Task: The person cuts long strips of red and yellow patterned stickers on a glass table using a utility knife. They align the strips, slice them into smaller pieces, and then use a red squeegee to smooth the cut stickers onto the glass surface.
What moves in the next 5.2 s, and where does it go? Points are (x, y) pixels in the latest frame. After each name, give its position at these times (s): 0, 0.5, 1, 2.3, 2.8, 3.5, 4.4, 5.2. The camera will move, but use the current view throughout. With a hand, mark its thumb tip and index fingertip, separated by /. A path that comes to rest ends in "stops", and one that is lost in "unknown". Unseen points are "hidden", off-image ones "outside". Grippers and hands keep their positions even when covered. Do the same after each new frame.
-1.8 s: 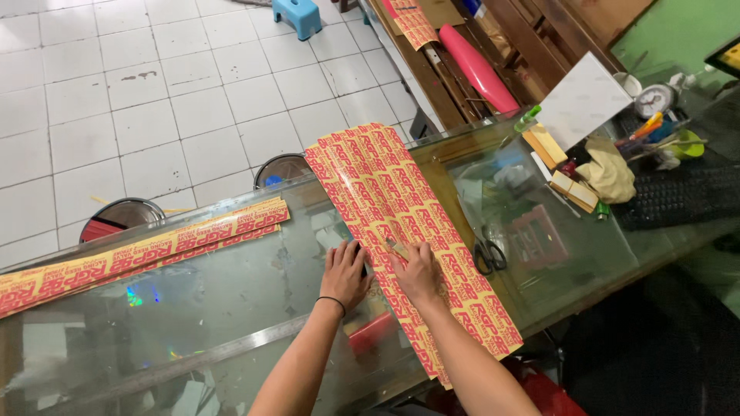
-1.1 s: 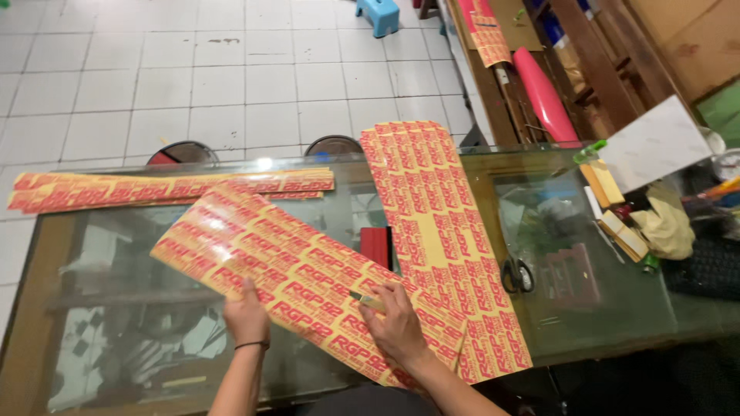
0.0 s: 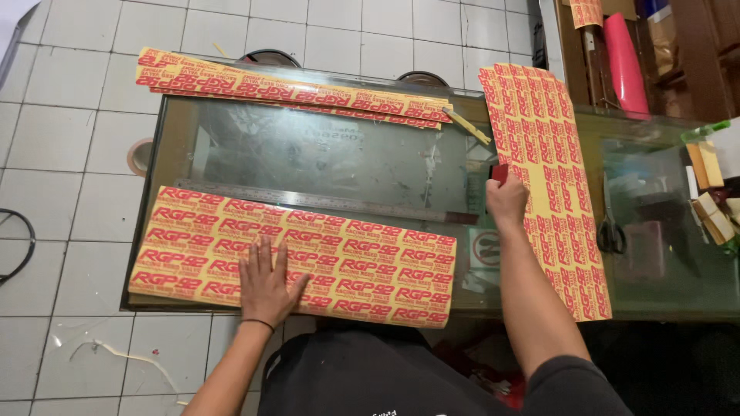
red and yellow sticker sheet: (295, 259) (325, 258) stops
red squeegee: (498, 174) (346, 239) (480, 248) (408, 239) (232, 220) (234, 281) (143, 244) (334, 266)
left hand: (307, 275)/(283, 244) (314, 262)/(292, 236) (320, 251)/(300, 226) (415, 238)/(399, 241) (235, 211)/(222, 223) (242, 269)/(231, 287) (141, 233)/(133, 248) (354, 244)/(346, 218)
right hand: (495, 183)/(496, 186) (335, 245)/(349, 234) (465, 245)/(492, 242) (436, 252)/(440, 236) (436, 251)/(441, 234) (344, 262)/(348, 237) (342, 264)/(349, 238) (343, 280)/(336, 260)

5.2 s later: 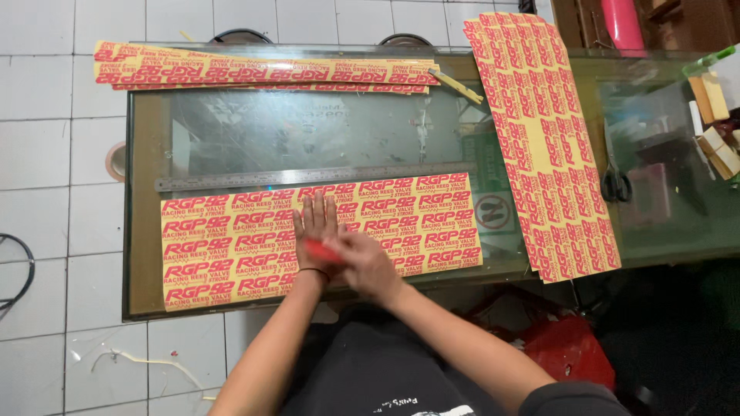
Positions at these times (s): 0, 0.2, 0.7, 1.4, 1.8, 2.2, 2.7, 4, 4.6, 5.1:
red and yellow sticker sheet: (324, 240) (324, 240) (324, 240) (324, 240) (324, 240) (324, 240) (324, 240) (317, 250) (267, 270) (321, 232)
yellow utility knife: (457, 87) (457, 87) (457, 87) (457, 87) (457, 87) (457, 87) (457, 87) (397, 155) (381, 205) (380, 204)
red squeegee: (323, 251) (319, 246) (323, 247) (487, 207) (446, 242) (426, 206) (464, 121) (481, 127) stops
long steel ruler: (318, 176) (318, 176) (318, 176) (318, 176) (318, 176) (318, 176) (318, 176) (292, 174) (284, 195) (289, 192)
left hand: (345, 223)/(332, 196) (341, 230)/(331, 200) (344, 227)/(330, 199) (344, 226)/(330, 200) (344, 225)/(331, 199) (345, 229)/(333, 202) (340, 220)/(324, 197) (333, 238)/(312, 218) (281, 240)/(255, 238) (306, 210)/(275, 218)
right hand: (336, 262)/(326, 243) (332, 251)/(323, 241) (335, 254)/(329, 241) (468, 208)/(484, 205) (442, 245)/(457, 233) (424, 213)/(432, 208) (459, 131)/(460, 120) (399, 174)/(390, 154) (374, 223)/(372, 201) (376, 217)/(376, 197)

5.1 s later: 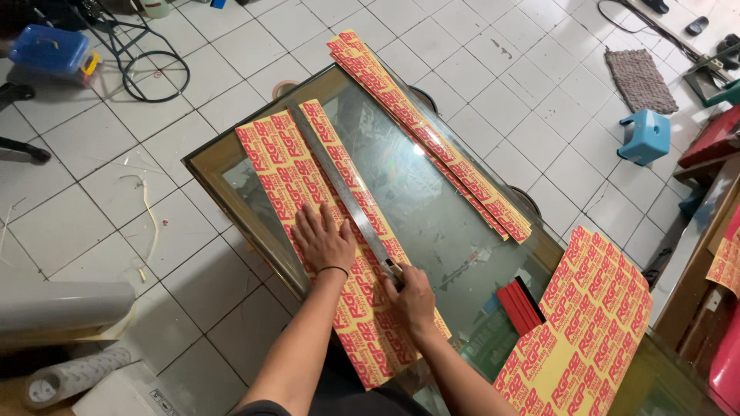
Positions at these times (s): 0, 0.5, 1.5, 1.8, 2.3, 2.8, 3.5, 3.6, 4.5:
red and yellow sticker sheet: (339, 243) (351, 245) (352, 220) stops
yellow utility knife: (394, 273) (414, 277) (478, 320) (478, 319) (477, 315) (483, 326) (485, 331) stops
long steel ruler: (350, 202) (357, 208) (368, 233) (365, 233) (364, 230) (350, 220) stops
left hand: (347, 222)/(324, 205) (363, 235)/(332, 216) (317, 154)/(295, 128) (321, 152)/(294, 125) (326, 157)/(297, 125) (332, 158)/(300, 125) (324, 160)/(298, 125) stops
right hand: (382, 279)/(397, 267) (407, 284)/(414, 272) (449, 320)/(490, 305) (448, 318)/(489, 305) (449, 317)/(489, 301) (451, 331)/(495, 308) stops

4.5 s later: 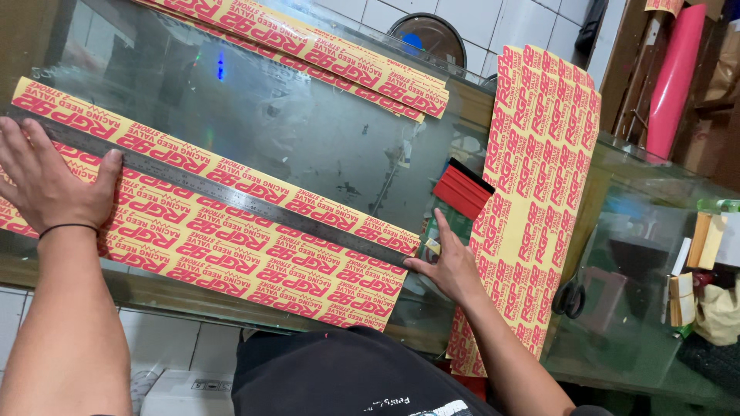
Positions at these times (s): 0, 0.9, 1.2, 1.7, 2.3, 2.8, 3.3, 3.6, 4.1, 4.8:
yellow utility knife: (434, 247) (435, 247) (435, 247) (436, 245) (435, 246) (438, 245) (441, 235) (293, 159) (54, 86) (63, 108)
long steel ruler: (220, 192) (247, 197) (250, 198) (250, 194) (227, 190) (253, 192) (264, 192) (256, 194) (242, 186) (242, 186)
left hand: (117, 152)/(27, 122) (114, 153)/(26, 122) (113, 152)/(29, 123) (117, 150)/(33, 120) (117, 154)/(26, 121) (119, 151)/(31, 122) (145, 158)/(37, 120) (147, 157)/(39, 117) (145, 158)/(44, 121) (109, 169)/(26, 117)
right hand: (404, 260)/(435, 208) (402, 261)/(439, 207) (403, 260)/(440, 206) (403, 259)/(440, 207) (405, 262)/(438, 208) (406, 260)/(439, 207) (410, 252)/(446, 209) (282, 181)/(279, 148) (66, 108)/(69, 92) (74, 118)/(106, 123)

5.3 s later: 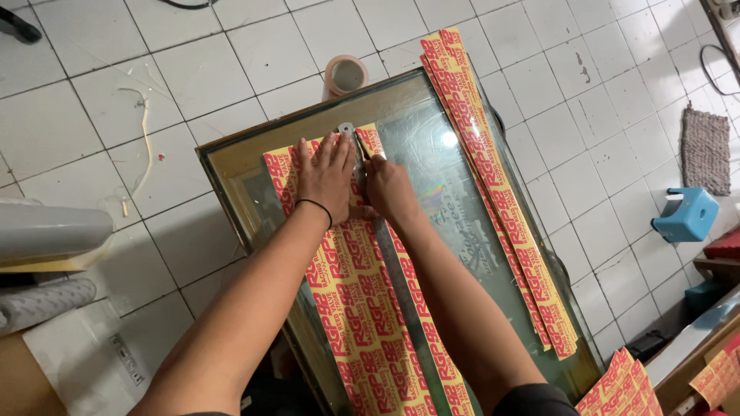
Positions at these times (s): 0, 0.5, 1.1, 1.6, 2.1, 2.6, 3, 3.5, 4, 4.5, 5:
yellow utility knife: (364, 151) (392, 234) (388, 222) (410, 287) (430, 329) (429, 334) (446, 383) outside (476, 394) (464, 355) (518, 409)
narrow red and yellow sticker strip: hidden hidden hidden hidden hidden hidden hidden hidden (400, 243) (406, 255) (436, 293)
left hand: (341, 198)/(353, 147) (381, 214)/(352, 147) (404, 294)/(380, 222) (404, 288)/(382, 225) (421, 333)/(401, 283) (441, 403)/(415, 325) (442, 397)/(412, 323) (441, 397)/(414, 325) (441, 404)/(414, 335) (412, 389)/(407, 332) (397, 197)/(415, 195)
right hand: (364, 163)/(367, 173) (396, 252)/(396, 260) (393, 245)/(399, 247) (413, 302)/(413, 305) (429, 353)/(435, 351) (428, 363)/(432, 357) (449, 405)/(447, 403) outside (466, 413)/(476, 404) (454, 376)/(463, 373) outside

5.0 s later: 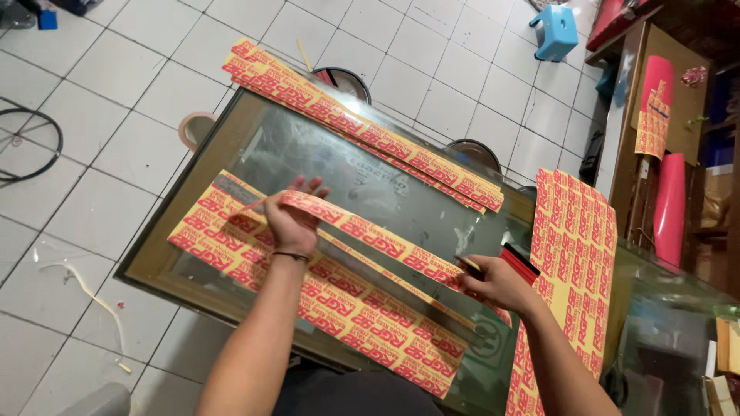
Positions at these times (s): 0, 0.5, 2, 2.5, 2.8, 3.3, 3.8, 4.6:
red and yellow sticker sheet: (318, 289) (318, 289) (331, 289) (332, 266) stops
yellow utility knife: (469, 266) (446, 170) (410, 308) (404, 310) (468, 316) (487, 334) stops
long steel ruler: (347, 260) (347, 260) (321, 241) (319, 249) (328, 254) stops
narrow red and yellow sticker strip: (376, 235) (357, 134) (373, 135) stops
left hand: (284, 192)/(301, 180) (292, 78)/(288, 101) (271, 238)/(247, 226) (259, 205)/(224, 185) stops
right hand: (458, 284)/(463, 286) (442, 184)/(452, 165) (412, 310)/(401, 285) (406, 314)/(402, 293) (446, 321)/(472, 298) (461, 340)/(496, 314) stops

